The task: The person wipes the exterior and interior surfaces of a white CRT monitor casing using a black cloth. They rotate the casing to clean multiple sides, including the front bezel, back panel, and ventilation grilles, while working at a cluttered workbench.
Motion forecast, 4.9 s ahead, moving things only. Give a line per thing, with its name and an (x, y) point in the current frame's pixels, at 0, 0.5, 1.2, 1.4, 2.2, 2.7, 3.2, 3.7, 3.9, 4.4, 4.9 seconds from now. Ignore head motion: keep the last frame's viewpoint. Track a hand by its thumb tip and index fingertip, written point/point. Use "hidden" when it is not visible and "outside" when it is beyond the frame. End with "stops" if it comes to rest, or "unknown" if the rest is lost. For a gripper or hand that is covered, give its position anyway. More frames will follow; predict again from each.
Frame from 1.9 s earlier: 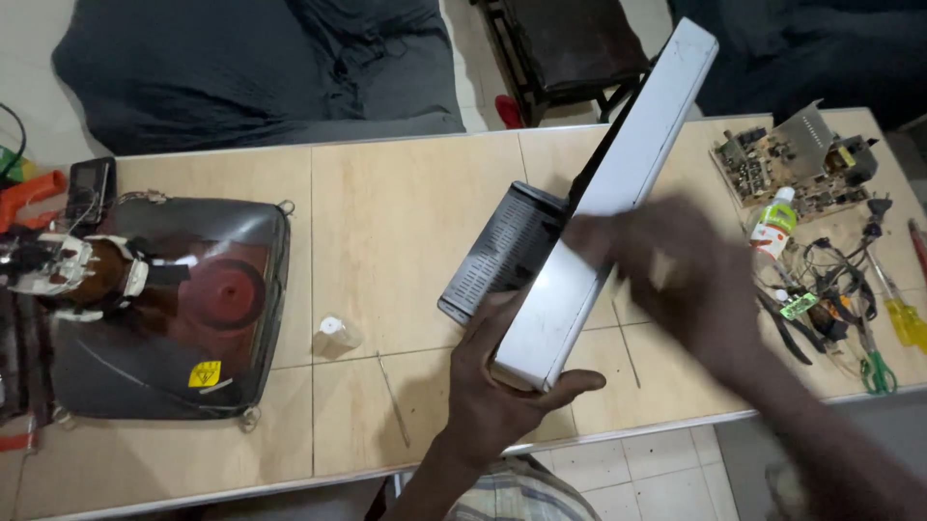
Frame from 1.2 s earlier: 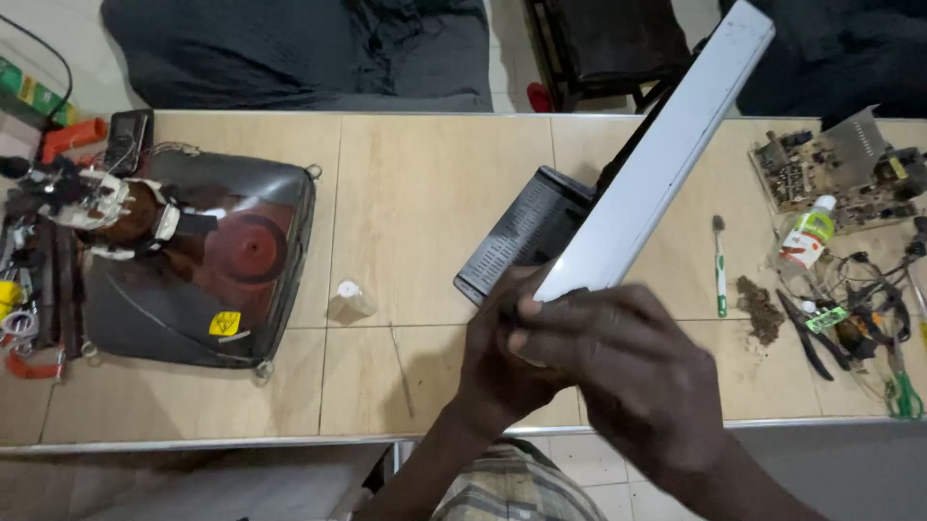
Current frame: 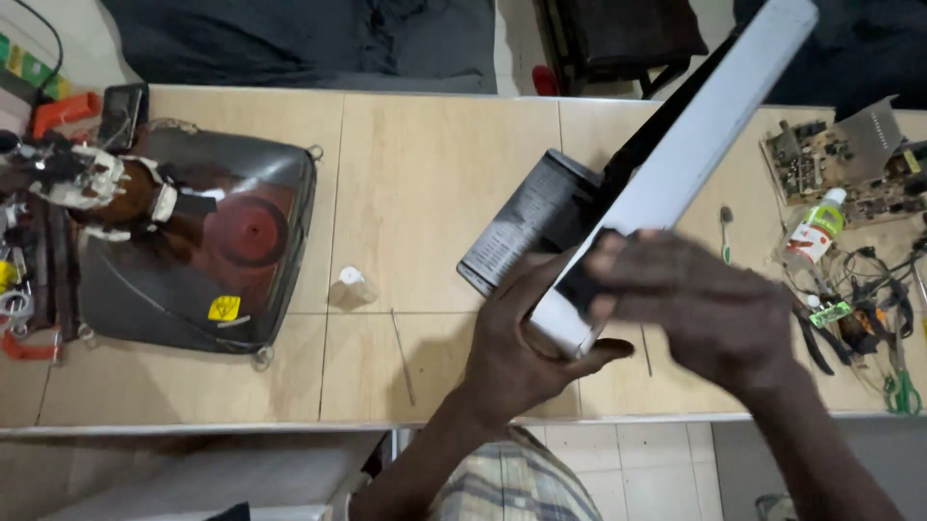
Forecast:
white CRT monitor casing: (645, 185) (636, 176) (649, 167) (649, 177) (641, 177) (630, 171) (627, 189) (625, 186) (630, 174) (634, 170) (626, 170)
black cloth: (582, 278) (527, 317) (548, 315) (703, 100) outside (635, 173) (677, 60) outside outside outside outside
left hand: (621, 354)/(581, 260) (559, 286)/(568, 273) (584, 301)/(577, 263) (619, 321)/(579, 248) (612, 318)/(566, 253) (612, 315)/(561, 251) (620, 316)/(570, 256) (619, 318)/(571, 251) (618, 315)/(570, 251) (622, 308)/(559, 215) (617, 304)/(574, 256)
right hand: (623, 311)/(594, 317) (590, 369)/(526, 361) (604, 340)/(562, 323) (739, 105)/(719, 129) outside (678, 192)/(654, 131) (690, 45)/outside (694, 42)/(680, 6) outside (614, 320)/(543, 252) outside

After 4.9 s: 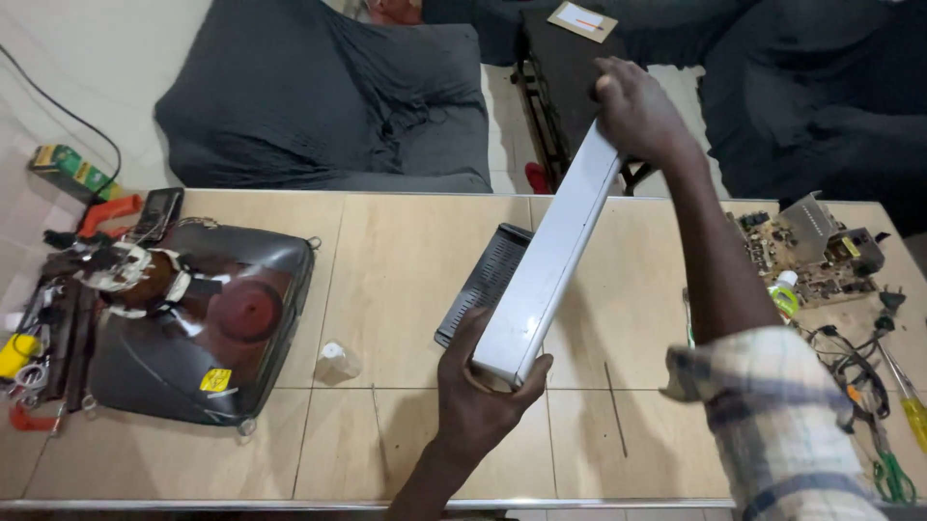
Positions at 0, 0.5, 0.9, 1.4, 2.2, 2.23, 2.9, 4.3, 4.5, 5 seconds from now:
white CRT monitor casing: (547, 246) (571, 264) (589, 302) (581, 281) (549, 233) (546, 228) (547, 214) (551, 217) (543, 235) (534, 221)
black cloth: (597, 90) (649, 94) (728, 100) (619, 182) (530, 220) (528, 220) (452, 294) (451, 280) (605, 164) (562, 237)
left hand: (549, 359)/(511, 317) (538, 391)/(493, 334) (404, 502)/(458, 378) (634, 400)/(549, 270) (495, 357)/(444, 306) (494, 358)/(439, 298) (498, 351)/(486, 260) (497, 356)/(492, 277) (515, 338)/(492, 255) (514, 332)/(489, 249)
right hand: (603, 92)/(597, 68) (699, 82)/(657, 105) (787, 69)/(693, 111) (673, 186)/(605, 194) (567, 201)/(547, 187) (567, 200)/(547, 186) (488, 329)/(463, 318) (487, 373)/(448, 308) (621, 200)/(598, 161) (567, 217)/(589, 152)

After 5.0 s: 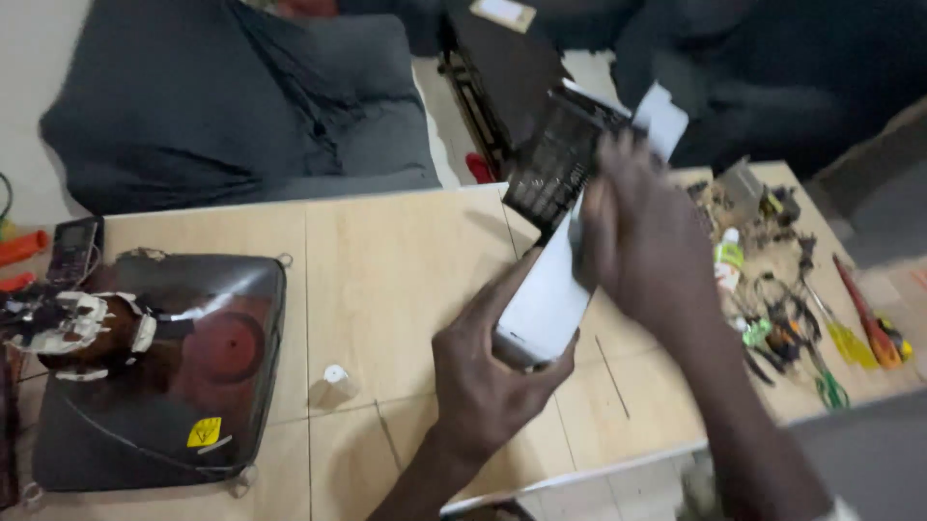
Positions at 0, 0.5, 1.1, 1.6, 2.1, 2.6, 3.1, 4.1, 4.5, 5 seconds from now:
white CRT monitor casing: (577, 220) (584, 213) (561, 209) (582, 220) (597, 212) (584, 228) (578, 233) (620, 233) (539, 258) (516, 212)
black cloth: (587, 232) (553, 276) (584, 162) (633, 142) (521, 293) (661, 105) (635, 146) (753, 58) (686, 99) (504, 262)
left hand: (568, 333)/(533, 253) (530, 329)/(532, 286) (550, 320)/(505, 242) (569, 338)/(529, 258) (516, 310)/(522, 252) (568, 327)/(524, 251) (558, 334)/(512, 256) (564, 383)/(520, 310) (512, 368)/(471, 321) (469, 365)/(426, 356)
right hand: (594, 212)/(603, 146) (511, 375)/(552, 260) (599, 216)/(571, 171) (648, 119)/(648, 85) (536, 402)/(496, 329) (684, 121)/(646, 94) (671, 162)/(615, 131) (737, 37)/(753, 118) (706, 122)/(695, 97) (532, 254)/(510, 242)

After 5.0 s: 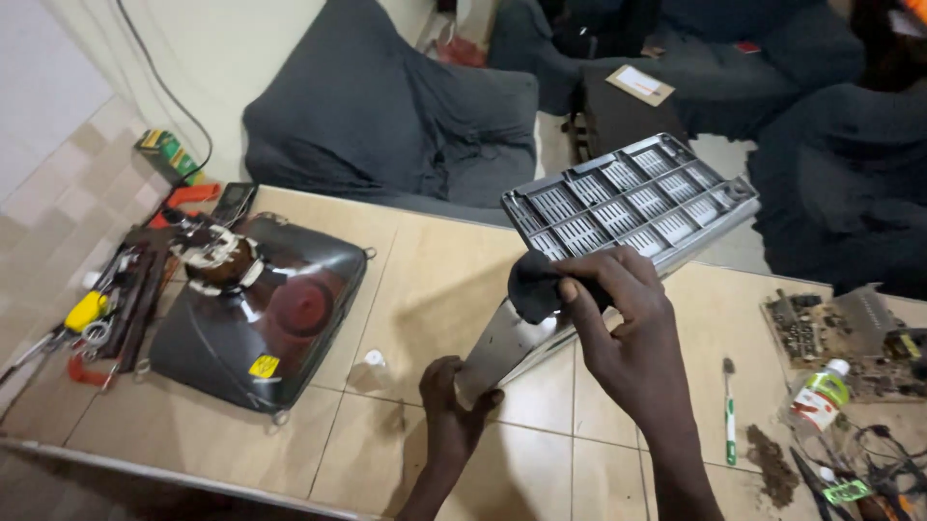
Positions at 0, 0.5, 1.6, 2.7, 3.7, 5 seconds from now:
white CRT monitor casing: (587, 260) (584, 268) (590, 258) (591, 268) (568, 263) (572, 265)
black cloth: (539, 285) (534, 317) (541, 366) (572, 387) (579, 386) (569, 393)
left hand: (500, 391)/(463, 367) (495, 402)/(457, 361) (546, 291)/(554, 298) (538, 316)/(577, 302) (558, 299)/(564, 282) (569, 313)/(580, 312)
right hand: (565, 284)/(551, 271) (573, 311)/(563, 298) (522, 360)/(574, 324) (548, 371)/(630, 320) (577, 383)/(617, 315) (562, 368)/(619, 314)

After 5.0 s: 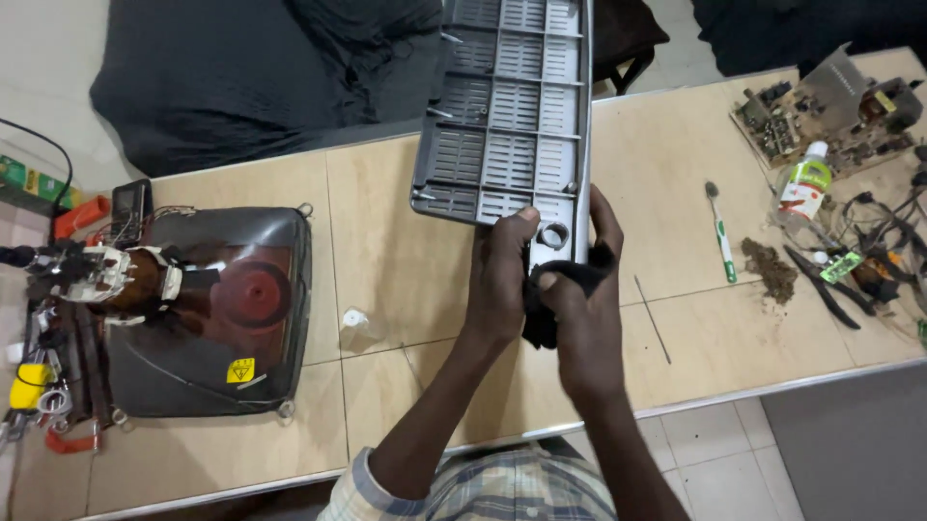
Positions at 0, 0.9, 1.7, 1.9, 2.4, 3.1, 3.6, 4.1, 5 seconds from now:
white CRT monitor casing: (521, 145) (520, 144) (522, 136) (521, 130) (522, 129) (529, 132) (522, 125) (514, 121) (505, 128)
black cloth: (562, 292) (569, 295) (614, 339) (610, 327) (562, 307) (566, 297) (691, 260) (529, 257) (569, 271)
left hand: (535, 203)/(548, 196) (530, 209)/(545, 190) (523, 209)/(541, 200) (517, 209)/(531, 201) (529, 205)/(542, 208) (540, 199)/(557, 192) (520, 200)/(523, 164) (462, 203)/(554, 192) (463, 205)/(465, 178)
right hand: (546, 271)/(591, 184) (553, 312)/(585, 184) (615, 327)/(614, 304) (605, 315)/(627, 258) (571, 287)/(595, 205) (579, 278)/(595, 214) (712, 227)/(651, 231) (545, 281)/(542, 238) (575, 289)/(586, 271)

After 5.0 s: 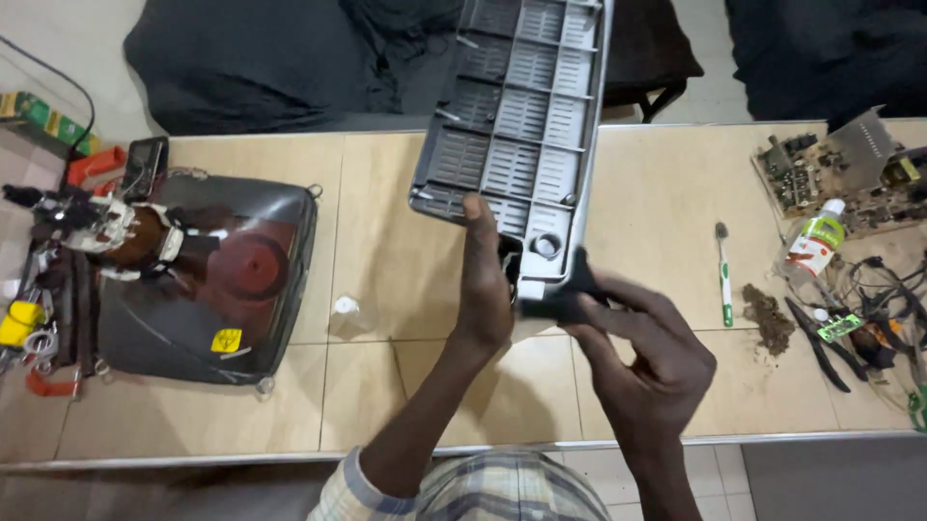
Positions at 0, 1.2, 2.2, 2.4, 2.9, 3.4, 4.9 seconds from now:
white CRT monitor casing: (524, 145) (558, 151) (581, 158) (588, 163) (601, 157) (583, 166) (596, 169)
black cloth: (565, 297) (656, 338) (568, 323) (582, 320) (658, 173) (658, 152) (719, 76)
left hand: (470, 215)/(478, 186) (476, 223)/(507, 211) (474, 228)/(506, 191) (535, 258)/(547, 249) (548, 258)/(556, 257) (507, 254)/(514, 260) (517, 258)/(524, 260)
right hand: (568, 315)/(581, 299) (683, 330)/(665, 332) (584, 345)/(582, 319) (615, 336)/(589, 312) (667, 195)/(649, 170) (680, 160)/(653, 142) (747, 61)/(751, 25)

